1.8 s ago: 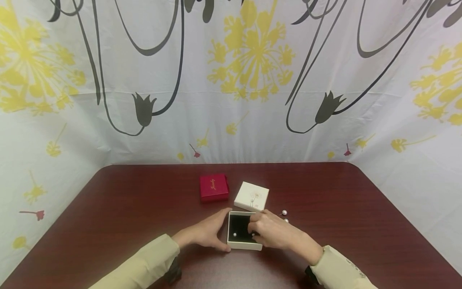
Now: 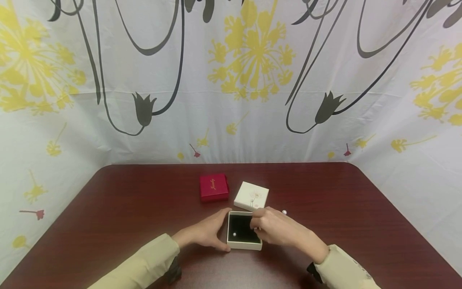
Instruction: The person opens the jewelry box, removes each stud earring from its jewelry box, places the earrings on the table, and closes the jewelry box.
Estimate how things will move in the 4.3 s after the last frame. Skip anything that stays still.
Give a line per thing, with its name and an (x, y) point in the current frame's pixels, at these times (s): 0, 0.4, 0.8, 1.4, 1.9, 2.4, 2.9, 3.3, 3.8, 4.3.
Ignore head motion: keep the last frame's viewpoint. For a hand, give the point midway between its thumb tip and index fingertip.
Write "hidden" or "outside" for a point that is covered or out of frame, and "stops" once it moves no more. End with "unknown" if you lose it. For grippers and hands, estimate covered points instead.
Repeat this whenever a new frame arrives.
small pearl stud earring: (257, 229) (264, 220) (273, 214) (286, 215) (293, 217) (295, 220) (294, 221) (294, 221) (293, 220) hidden
right hand: (260, 230) (268, 221) (277, 215) (291, 215) (298, 217) (300, 220) (299, 221) (298, 221) (297, 219) (292, 214)

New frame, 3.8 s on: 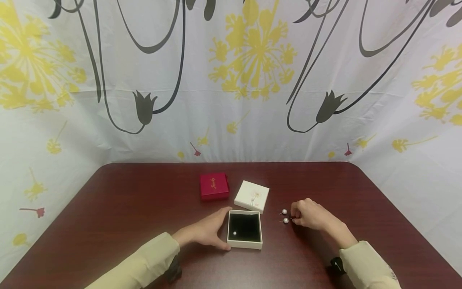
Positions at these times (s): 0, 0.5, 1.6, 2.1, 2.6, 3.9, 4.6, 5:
right hand: (298, 219) (293, 214) (267, 216) (256, 220) (247, 225) (239, 232) stops

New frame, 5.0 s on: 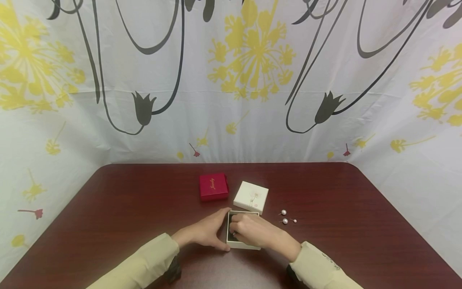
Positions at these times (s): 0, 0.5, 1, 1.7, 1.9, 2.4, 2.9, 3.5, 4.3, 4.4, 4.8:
small pearl stud earring: (234, 234) (234, 233) (234, 232) (240, 226) (243, 225) (255, 219) (267, 214) (279, 216) (282, 222) stops
right hand: (240, 234) (240, 233) (240, 233) (245, 228) (248, 227) (259, 221) (271, 215) (283, 216) (287, 222) stops

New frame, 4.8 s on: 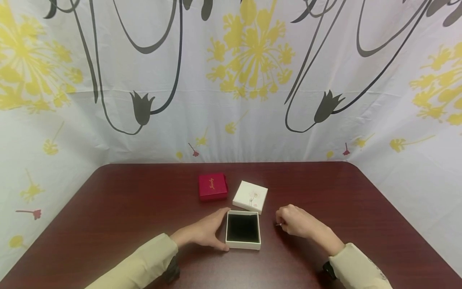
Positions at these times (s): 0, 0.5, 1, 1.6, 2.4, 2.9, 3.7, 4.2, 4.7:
right hand: (286, 224) (286, 225) (286, 226) (284, 224) (268, 210) (265, 207) (263, 202) stops

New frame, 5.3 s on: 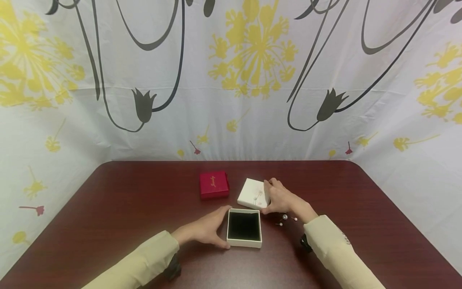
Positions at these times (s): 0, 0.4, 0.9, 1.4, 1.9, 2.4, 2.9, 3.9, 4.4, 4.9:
white jewelry box lid: (254, 193) (257, 193) (258, 192) (257, 197) (253, 201) (249, 212) (247, 220) (246, 223) stops
right hand: (268, 196) (271, 194) (272, 193) (270, 197) (267, 203) (262, 213) (259, 219) (253, 225) (249, 226) (248, 227)

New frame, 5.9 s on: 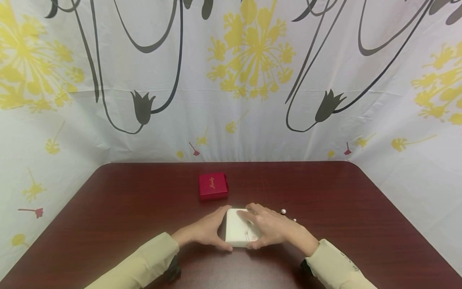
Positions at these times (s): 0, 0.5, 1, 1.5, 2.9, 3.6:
white jewelry box lid: (244, 226) (244, 227) (243, 227) (244, 227) (244, 217) (250, 197)
white jewelry box base with black lining: hidden hidden hidden hidden (244, 231) (249, 211)
left hand: (237, 227) (238, 229) (238, 229) (237, 229) (236, 217) (247, 200)
right hand: (247, 229) (255, 228) (255, 228) (255, 228) (255, 217) (261, 199)

